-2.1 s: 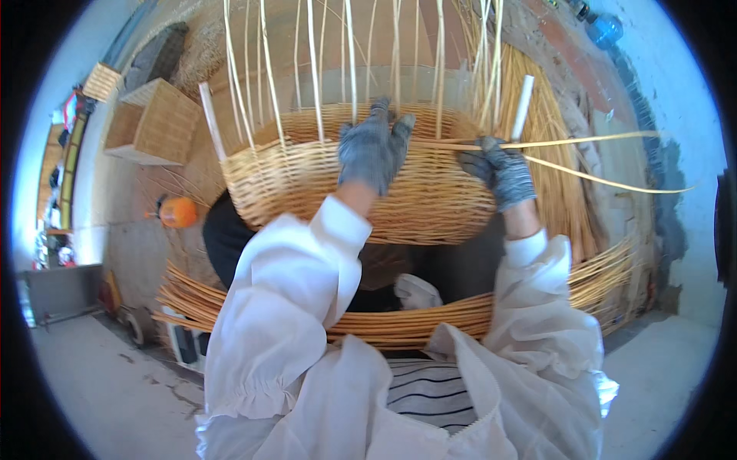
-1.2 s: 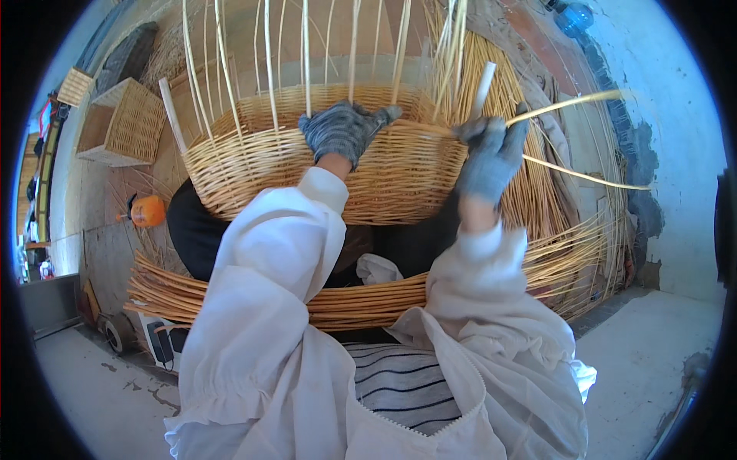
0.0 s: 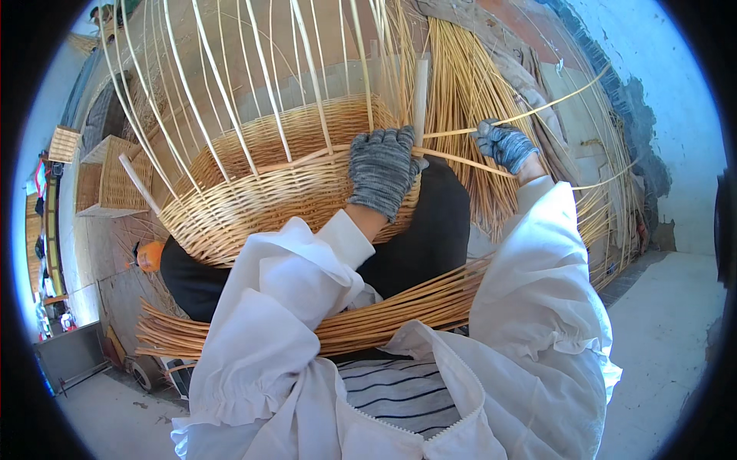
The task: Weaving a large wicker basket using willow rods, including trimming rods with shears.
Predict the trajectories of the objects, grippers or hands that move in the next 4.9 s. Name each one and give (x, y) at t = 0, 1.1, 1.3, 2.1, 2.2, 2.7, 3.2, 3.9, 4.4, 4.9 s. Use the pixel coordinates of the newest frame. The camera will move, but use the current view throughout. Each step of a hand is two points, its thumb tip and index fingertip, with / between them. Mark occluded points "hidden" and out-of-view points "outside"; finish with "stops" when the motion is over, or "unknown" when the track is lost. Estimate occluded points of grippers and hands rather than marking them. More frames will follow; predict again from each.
large unfinished wicker basket: (294, 184) (299, 188) (316, 182) (288, 189) (288, 189) (288, 189) (285, 191) (297, 190) (303, 186) (294, 190)
bundle of willow rods: (363, 327) (363, 327) (363, 327) (301, 326) (301, 324) (335, 332) stops
willow rod: (495, 124) (284, 161) (357, 102) hidden hidden hidden hidden hidden hidden hidden
willow rod: hidden hidden hidden (309, 303) (308, 299) (376, 265) (396, 135) (394, 124) (294, 36) (319, 48)
left hand: (426, 155)/(406, 129) (283, 142)/(282, 144) (341, 37)/(351, 27) (226, 333)/(223, 320) (227, 327)/(226, 316) (233, 318)/(235, 309) (242, 186)/(220, 171) (288, 155)/(278, 152) (277, 138)/(275, 155) (273, 136)/(273, 155)
right hand: (482, 125)/(479, 126) (409, 138)/(412, 122) (395, 136)/(410, 127) (353, 309)/(354, 296) (356, 299)/(359, 287) (316, 348)/(306, 319) (372, 145)/(368, 144) (366, 123)/(368, 122) (283, 43)/(307, 5) (322, 27)/(321, 28)

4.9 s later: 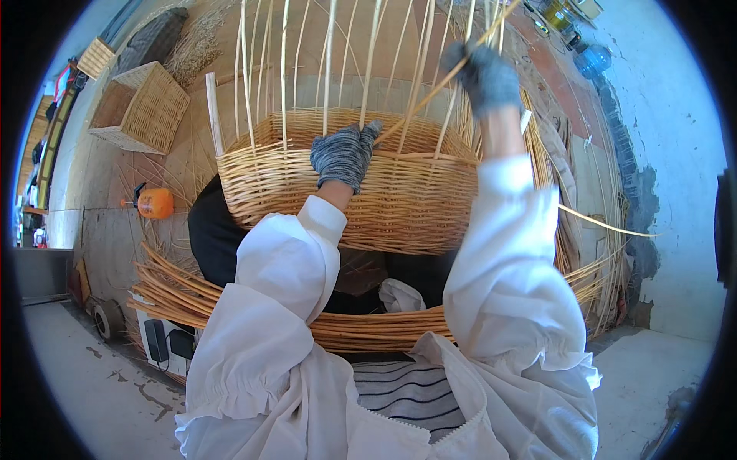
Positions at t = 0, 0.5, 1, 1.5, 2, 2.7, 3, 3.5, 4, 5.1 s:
willow rod: (455, 71) (509, 168) (537, 179) (552, 152) (543, 173) (543, 173) hidden hidden hidden hidden
willow rod: hidden hidden hidden hidden hidden (459, 225) (473, 143) (467, 144) outside (521, 167)
left hand: (380, 127)/(362, 144) (405, 140)/(369, 143) (455, 154)/(441, 132) (458, 156)/(433, 149) (399, 249)/(396, 204) (296, 251)/(296, 235) (301, 159)/(278, 136) (339, 139)/(323, 127) (351, 134)/(332, 148) (413, 140)/(391, 114)
right hand: (469, 57)/(465, 57) (500, 150)/(498, 152) (533, 163)/(529, 161) (559, 134)/(576, 115) (552, 180)/(553, 176) (564, 200)/(557, 192) (480, 141)/(466, 140) (441, 141)/(433, 143) (375, 38)/outside (509, 149)/(499, 153)

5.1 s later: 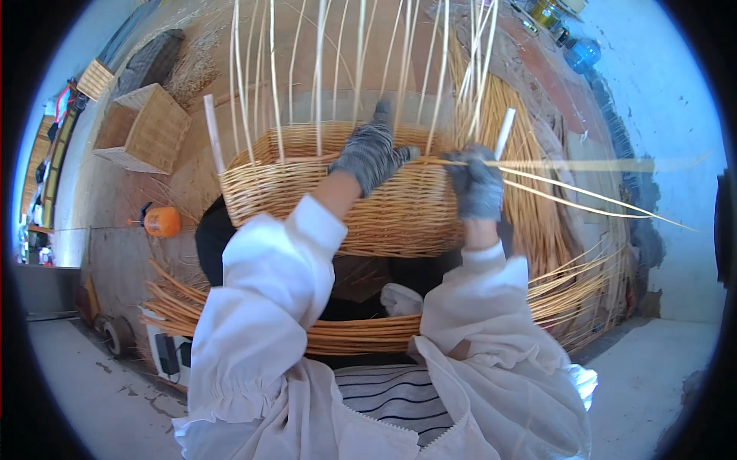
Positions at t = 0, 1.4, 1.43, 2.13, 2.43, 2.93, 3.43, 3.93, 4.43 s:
large unfinished wicker basket: (351, 193) (367, 184) (369, 181) (371, 187) (368, 188) (392, 190) (351, 193) (351, 193) (343, 190)
willow rod: (507, 164) (529, 172) (526, 181) (562, 258) (584, 217) (458, 136) hidden hidden hidden
willow rod: hidden hidden hidden hidden hidden hidden hidden (460, 389) (410, 148)
left hand: (401, 148)/(379, 125) (474, 187)/(466, 149) (476, 196)/(478, 150) (509, 168)/(492, 165) (545, 215)/(538, 205) (472, 91)/(466, 83) (307, 318)/(311, 308) (293, 354)/(311, 341) (263, 172)/(247, 158)
right hand: (493, 148)/(484, 152) (530, 138)/(525, 130) (529, 158)/(525, 148) (547, 221)/(551, 192) (487, 136)/(485, 135) (471, 162)/(485, 155) (502, 164)/(512, 149) (477, 331)/(481, 300) (401, 142)/(391, 141)

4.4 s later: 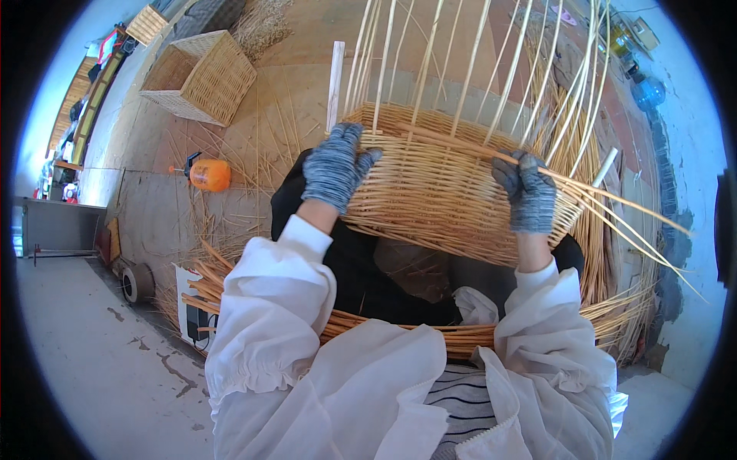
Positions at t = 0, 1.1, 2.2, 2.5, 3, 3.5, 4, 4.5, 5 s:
large unfinished wicker basket: (443, 186) (431, 188) (449, 193) (454, 191) (438, 189) (454, 196) (454, 186) (469, 190) (460, 188)
willow rod: (536, 169) (442, 45) (554, 160) (575, 197) (534, 89) (600, 182) (599, 184) (617, 208) (623, 132)
left hand: (370, 150)/(352, 129) (427, 132)/(404, 148) (448, 136)/(409, 120) (501, 168)/(478, 123) (499, 151)/(470, 150) (505, 145)/(487, 130) (511, 177)/(512, 147) (519, 152)/(508, 147) (560, 185)/(530, 179)
right hand: (530, 161)/(517, 155) (435, 24)/outside (542, 161)/(536, 166) (575, 196)/(584, 201) (528, 48)/(539, 25) (601, 173)/(598, 166) (600, 179)/(593, 174) (610, 194)/(605, 193) (611, 132)/(620, 125)

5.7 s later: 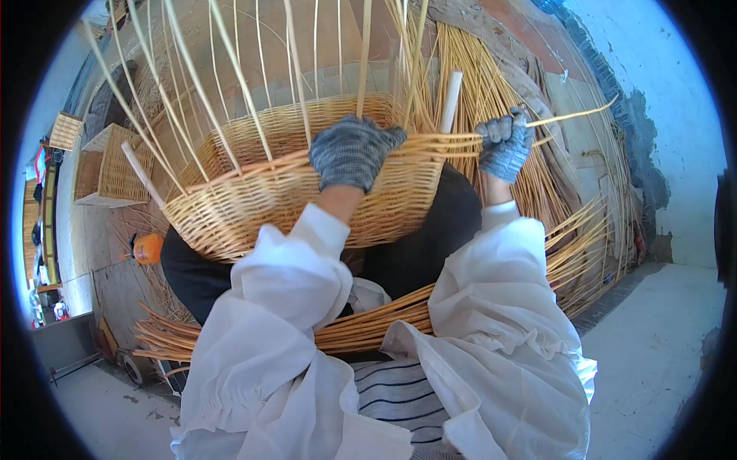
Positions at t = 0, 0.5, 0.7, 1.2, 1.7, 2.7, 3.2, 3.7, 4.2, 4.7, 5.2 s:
large unfinished wicker basket: (299, 184) (299, 184) (299, 184) (299, 184) (299, 184) (283, 189) (289, 188) (301, 181) (288, 186) (295, 183) (296, 180)
bundle of willow rods: (363, 330) (363, 330) (314, 335) (285, 340) stops
willow rod: (484, 135) (470, 122) (470, 122) (470, 122) (470, 122) hidden hidden hidden hidden hidden hidden
pair of willow rods: hidden hidden (331, 322) (309, 281) (175, 291) (275, 160) (266, 142) (280, 107) (186, 84) (192, 82) (281, 110)
left hand: (400, 134)/(365, 137) (267, 235)/(271, 205) (245, 335)/(246, 322) (216, 319)/(216, 311) (140, 312)/(140, 295) (191, 212)/(181, 185) (183, 196)/(174, 176) (216, 175)/(212, 181) (208, 161)/(212, 178) (210, 165)/(210, 178) (227, 162)/(211, 167)
right hand: (528, 116)/(521, 112) (446, 205)/(435, 198) (375, 319)/(374, 306) (314, 344)/(310, 327) (260, 311)/(250, 288) (282, 139)/(292, 147) (283, 131)/(286, 139) (284, 34)/(285, 50) (140, 32)/(144, 29) (178, 39)/(186, 45) (286, 96)/(289, 109)

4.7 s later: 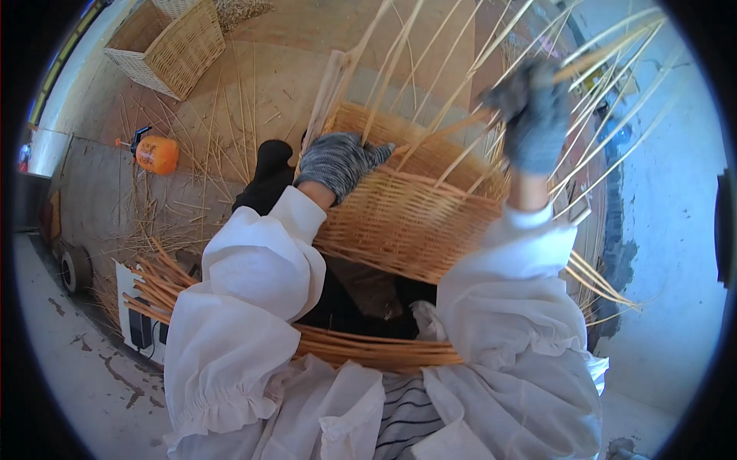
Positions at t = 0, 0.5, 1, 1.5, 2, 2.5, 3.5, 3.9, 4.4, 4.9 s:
large unfinished wicker basket: (403, 201) (407, 200) (397, 200) (411, 206) stops
pair of willow rods: (501, 103) (502, 174) (493, 147) (516, 198) (523, 201) (547, 204) (539, 239) (551, 226) (575, 234) (585, 216)
left hand: (388, 151)/(356, 153) (415, 166)/(369, 145) (400, 153)/(362, 148) (404, 147)/(361, 134) (463, 128)/(444, 114) (459, 184)/(428, 179) (463, 184)/(422, 164) (478, 174)/(428, 151) (513, 210)/(490, 200) (509, 193)/(480, 190)
right hand: (541, 71)/(529, 75) (517, 171)/(508, 179) (503, 134)/(487, 143) (508, 180)/(493, 190) (504, 172)/(496, 178) (588, 177)/(578, 181) (574, 238)/(558, 229) (562, 225)/(544, 220) (588, 223)/(590, 222) (622, 218)/(613, 214)

